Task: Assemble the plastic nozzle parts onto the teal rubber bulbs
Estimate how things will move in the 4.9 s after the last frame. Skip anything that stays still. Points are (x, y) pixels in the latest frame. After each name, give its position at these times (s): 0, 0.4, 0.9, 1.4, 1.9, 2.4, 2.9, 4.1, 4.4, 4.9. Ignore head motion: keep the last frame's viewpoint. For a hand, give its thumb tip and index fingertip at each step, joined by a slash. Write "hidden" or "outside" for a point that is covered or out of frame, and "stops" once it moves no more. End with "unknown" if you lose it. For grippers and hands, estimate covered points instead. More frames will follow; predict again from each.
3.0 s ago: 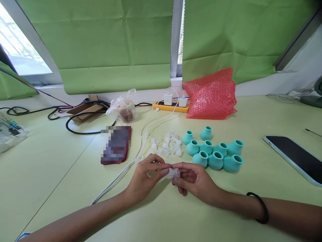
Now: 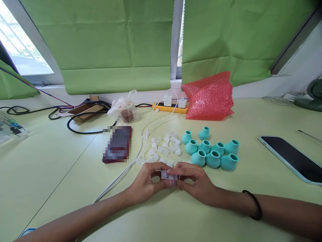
teal rubber bulb: (198, 158) (198, 158) (198, 158) (203, 159) (209, 197) (179, 196) (168, 184) (168, 187) (166, 193) (160, 185)
clear plastic connector tube: (170, 175) (170, 176) (204, 186) (255, 188) (264, 218) (202, 209) (185, 185) (179, 182) (181, 187) (174, 178)
left hand: (176, 184)/(177, 178) (176, 187)/(178, 174) (203, 194)/(200, 165) (216, 168)/(212, 159) (231, 226)/(236, 212) (192, 223)/(195, 196) (181, 193)/(181, 186) (180, 190)/(177, 182) (178, 195)/(175, 185) (173, 185)/(170, 179)
right hand: (174, 180)/(165, 174) (175, 181)/(166, 170) (211, 196)/(205, 184) (267, 201)/(263, 189) outside/(267, 216) (214, 227)/(202, 206) (195, 192)/(186, 183) (179, 188)/(181, 190) (183, 163)/(173, 158) (178, 167)/(175, 159)

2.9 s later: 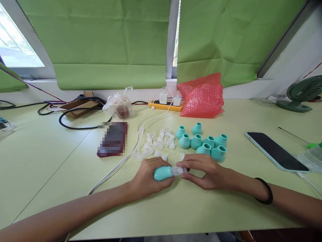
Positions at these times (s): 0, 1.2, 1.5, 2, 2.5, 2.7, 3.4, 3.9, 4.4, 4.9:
teal rubber bulb: (162, 173) (162, 175) (159, 179) (154, 172) (155, 174) (156, 176) (154, 176) (193, 123) (209, 122) (208, 123)
clear plastic connector tube: (177, 171) (172, 170) (173, 172) (167, 164) (168, 166) (169, 167) (165, 166) (206, 109) (213, 112) (212, 117)
white nozzle tip: (172, 146) (172, 146) (171, 147) (170, 148) (177, 161) (178, 163) (174, 162) (214, 101) (216, 108) (215, 112)
left hand: (173, 177)/(173, 172) (172, 175)/(170, 169) (170, 178)/(168, 170) (165, 170)/(163, 165) (168, 171)/(167, 168) (169, 172)/(167, 168) (165, 172)/(167, 169) (154, 160)/(165, 151) (161, 167)/(169, 164) (162, 168)/(170, 166)
right hand: (185, 175)/(177, 168) (171, 173)/(173, 176) (176, 150)/(166, 146) (171, 153)/(168, 147) (177, 170)/(173, 163) (179, 174)/(176, 166) (172, 171)/(173, 168) (211, 97)/(214, 104) (212, 105)/(219, 111) (217, 103)/(217, 104)

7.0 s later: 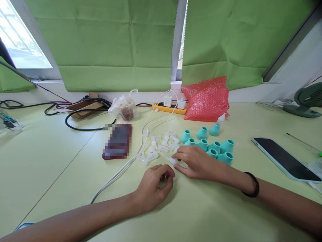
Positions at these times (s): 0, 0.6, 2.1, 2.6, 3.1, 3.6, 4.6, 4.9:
teal rubber bulb: (190, 143) (190, 143) (177, 156) (161, 172) (164, 174) (165, 176) (167, 198) (162, 188)
clear plastic connector tube: hidden hidden (180, 160) (183, 165) (179, 170) (180, 175) (184, 196) (179, 184)
white nozzle tip: (174, 161) hidden hidden hidden (161, 159) (161, 159) (157, 163) (169, 161)
left hand: (170, 179)/(174, 180) (167, 185)/(173, 185) (171, 178)/(166, 158) (170, 172)/(170, 164) (180, 179)/(175, 174) (178, 182)/(173, 176) (178, 201)/(182, 194) (174, 191)/(177, 179)
right hand: (177, 166)/(175, 163) (161, 152)/(166, 151) (185, 167)/(180, 160) (186, 170)/(179, 161) (187, 172)/(177, 168) (182, 179)/(176, 173) (160, 168)/(157, 164) (165, 166)/(166, 166)

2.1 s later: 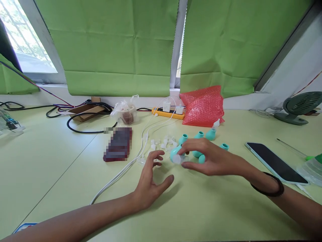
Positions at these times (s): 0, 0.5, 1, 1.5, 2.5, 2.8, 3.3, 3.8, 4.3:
teal rubber bulb: (176, 155) (162, 169) (164, 172) (164, 175) (166, 193) (162, 184) (155, 167) (154, 166) (155, 170)
clear plastic connector tube: (179, 159) (181, 163) (178, 169) (179, 174) (182, 191) (178, 181) (169, 163) stops
white nozzle tip: hidden hidden (161, 159) (161, 159) (158, 163) (169, 162) (176, 156) (175, 158) (175, 161)
left hand: (170, 176)/(166, 157) (170, 170)/(170, 163) (178, 177)/(174, 173) (177, 180)/(172, 175) (177, 196)/(180, 190) (173, 187)/(176, 177) (168, 167)/(167, 165) (167, 165)/(166, 163) (169, 169)/(167, 166)
right hand: (183, 165)/(178, 159) (184, 167)/(178, 160) (185, 170)/(176, 167) (180, 176)/(174, 172) (160, 168)/(157, 164) (165, 166)/(165, 166) (179, 159)/(180, 156) (177, 163)/(172, 156) (177, 165)/(173, 163)

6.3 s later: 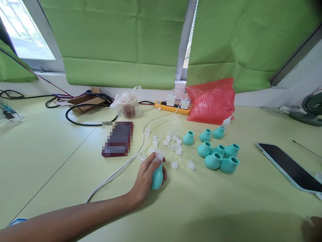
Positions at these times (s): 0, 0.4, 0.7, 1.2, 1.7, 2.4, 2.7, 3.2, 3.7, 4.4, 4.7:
teal rubber bulb: (157, 177) (157, 177) (159, 177) (163, 184) (167, 186) (166, 186) (166, 187) (163, 189) (161, 187) (159, 186) (157, 181)
clear plastic connector tube: (159, 159) (160, 156) (162, 158) (167, 162) (167, 162) (168, 163) (167, 163) (166, 163) (169, 169) (169, 167) (164, 162)
small white valve cap: hidden hidden hidden (180, 155) (177, 163) (171, 163) (171, 163) (169, 162) (169, 162) (169, 161) (169, 165)
left hand: (161, 159)/(164, 164) (162, 159)/(165, 164) (164, 160)/(167, 164) (173, 166)/(172, 165) (176, 168)/(171, 156) (176, 168)/(171, 154) (175, 168)/(171, 155) (170, 163)/(171, 159) (169, 160)/(178, 175) (169, 158)/(175, 174) (164, 155)/(173, 167)

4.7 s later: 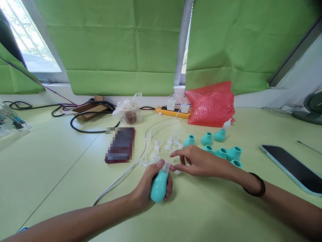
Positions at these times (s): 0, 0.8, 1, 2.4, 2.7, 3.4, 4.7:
teal rubber bulb: (159, 187) (163, 197) (164, 197) (197, 129) (196, 134) stops
clear plastic connector tube: (166, 167) (175, 178) (175, 180) (202, 121) (199, 126) stops
white nozzle tip: (177, 171) (182, 172) (182, 174) (204, 117) (200, 122) stops
small white valve cap: (171, 170) (172, 180) (173, 181) hidden hidden hidden hidden
left hand: (165, 161)/(174, 172) (183, 185)/(182, 193) (183, 187)/(181, 196) (179, 182)/(183, 177) (179, 184)/(182, 180) (180, 184)/(183, 187) (176, 168)/(176, 173)
right hand: (177, 166)/(171, 160) (187, 180)/(176, 171) (189, 183)/(178, 174) (204, 114)/(204, 118) (200, 119)/(201, 121) (179, 158)/(173, 151) (179, 156)/(176, 151)

